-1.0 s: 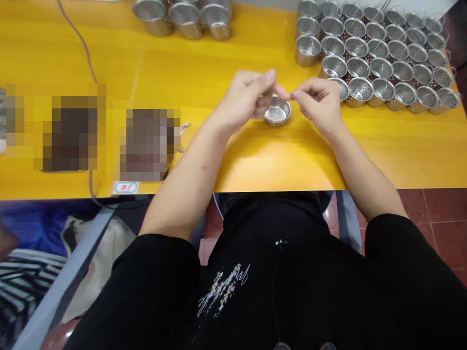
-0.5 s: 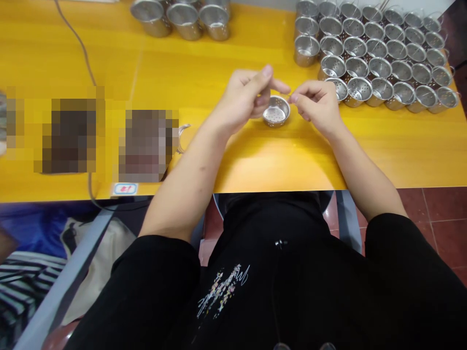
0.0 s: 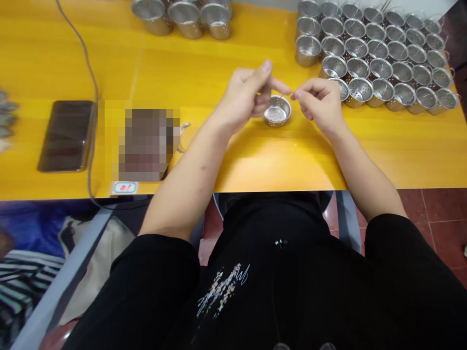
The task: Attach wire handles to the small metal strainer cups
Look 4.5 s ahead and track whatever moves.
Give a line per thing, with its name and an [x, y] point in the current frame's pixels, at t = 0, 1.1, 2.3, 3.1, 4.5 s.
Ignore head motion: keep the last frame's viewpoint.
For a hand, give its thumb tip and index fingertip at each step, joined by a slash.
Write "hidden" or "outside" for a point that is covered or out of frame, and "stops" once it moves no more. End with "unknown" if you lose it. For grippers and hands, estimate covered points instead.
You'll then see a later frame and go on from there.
thin curved wire handle: [291, 94] [295, 93] [288, 78] [292, 99] [294, 92]
left hand: [283, 57]/[275, 97] [286, 55]/[281, 99] [290, 50]/[278, 95] [293, 61]/[275, 106] [288, 77]/[280, 102]
right hand: [286, 87]/[297, 101] [286, 83]/[298, 99] [280, 97]/[290, 110] [289, 92]/[294, 107] [290, 88]/[296, 101]

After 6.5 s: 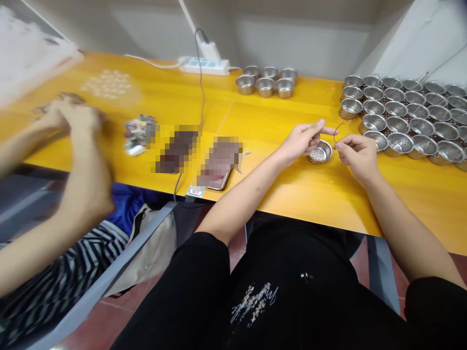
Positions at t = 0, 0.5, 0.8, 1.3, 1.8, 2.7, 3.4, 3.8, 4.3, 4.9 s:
thin curved wire handle: [337, 129] [335, 128] [340, 142] [337, 145] [338, 142] [331, 138] [336, 145] [333, 133] stops
left hand: [335, 109]/[332, 139] [336, 110]/[333, 140] [335, 118]/[331, 146] [336, 117]/[332, 147] [338, 112]/[332, 147] [333, 106]/[333, 139] [338, 107]/[331, 147] [338, 107]/[332, 142] [341, 109]/[330, 144] [340, 103]/[332, 142]

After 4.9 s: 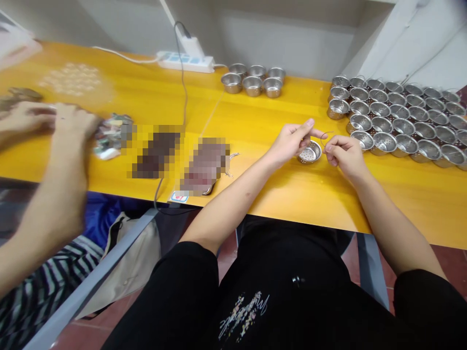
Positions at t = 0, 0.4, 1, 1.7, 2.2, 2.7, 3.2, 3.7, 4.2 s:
small perforated steel strainer cup: [309, 153] [309, 153] [309, 153] [309, 153] [309, 153] [309, 153] [309, 153] [309, 153] [313, 144]
thin curved wire handle: [325, 135] [328, 140] [324, 139] [323, 133] [320, 132] [319, 137] [320, 144] [329, 133] [335, 136]
left hand: [329, 103]/[322, 142] [332, 133]/[322, 142] [323, 135]/[317, 136] [320, 127]/[316, 126] [317, 130]/[319, 128] [323, 130]/[321, 128] [322, 138]/[320, 141] [311, 170]/[315, 125] [304, 159]/[319, 134]
right hand: [324, 149]/[326, 153] [331, 137]/[331, 143] [328, 139]/[325, 147] [329, 134]/[326, 137] [335, 132]/[327, 134] [321, 147]/[322, 140] [318, 150]/[316, 148] [332, 132]/[333, 150] [339, 129]/[341, 148]

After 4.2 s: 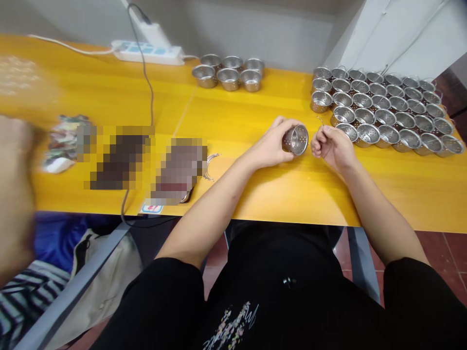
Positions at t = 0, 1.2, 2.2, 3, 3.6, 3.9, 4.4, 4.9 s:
small perforated steel strainer cup: [296, 140] [297, 144] [298, 149] [298, 146] [298, 146] [297, 141] [310, 131] [316, 126]
thin curved wire handle: [318, 130] [312, 132] [308, 147] [307, 145] [307, 145] [307, 140] [314, 125] hidden
left hand: [290, 156]/[303, 129] [294, 162]/[309, 132] [302, 171]/[313, 132] [304, 165]/[312, 135] [306, 166]/[312, 136] [308, 161]/[308, 126] [297, 148]/[294, 117] [294, 140]/[291, 115]
right hand: [321, 123]/[325, 142] [314, 132]/[314, 151] [301, 144]/[318, 159] [303, 148]/[320, 157] [299, 147]/[319, 158] [303, 140]/[313, 152] [315, 127]/[313, 125] [301, 146]/[292, 142]

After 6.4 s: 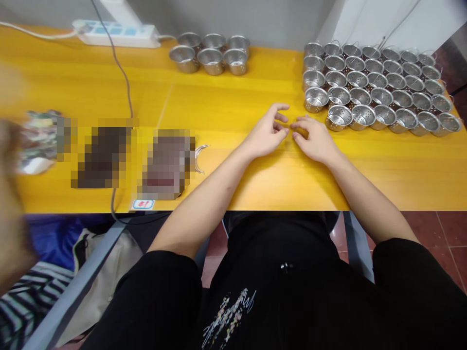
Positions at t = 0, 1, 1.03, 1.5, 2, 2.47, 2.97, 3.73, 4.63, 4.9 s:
small perforated steel strainer cup: [236, 61] [236, 61] [236, 61] [245, 71] [280, 122] [290, 157] [290, 157] [290, 157] [290, 157] [296, 150]
left hand: [287, 134]/[288, 110] [276, 94]/[271, 71] [274, 87]/[267, 57] [268, 90]/[260, 65] [248, 101]/[257, 98] [259, 113]/[269, 102] [275, 112]/[277, 109] [271, 124]/[271, 80] [285, 134]/[289, 120] [289, 169]/[302, 131]
right hand: [293, 136]/[287, 127] [288, 138]/[280, 139] [288, 139]/[280, 139] [288, 135]/[281, 138] [295, 123]/[292, 116] [294, 116]/[294, 108] [286, 138]/[286, 132] [308, 102]/[303, 120] [292, 143]/[294, 142] [292, 140]/[295, 142]

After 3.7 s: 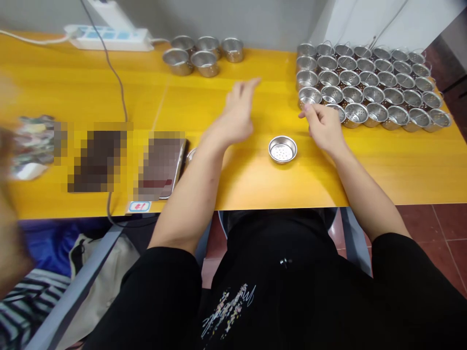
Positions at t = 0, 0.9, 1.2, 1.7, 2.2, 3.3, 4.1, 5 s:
small perforated steel strainer cup: [282, 150] [282, 150] [288, 148] [284, 138] [286, 142] [316, 129] [289, 133] [244, 118]
left hand: [265, 124]/[264, 80] [280, 133]/[283, 120] [285, 168]/[296, 130] [285, 159]/[290, 106] [289, 159]/[292, 106] [257, 116]/[238, 69] [291, 152]/[292, 115] [238, 126]/[232, 94]
right hand: [301, 101]/[297, 119] [286, 142]/[288, 141] [287, 139]/[289, 142] [281, 120]/[285, 124] [302, 98]/[293, 115] [335, 75]/[323, 110] [288, 120]/[292, 115] [286, 122]/[295, 130]

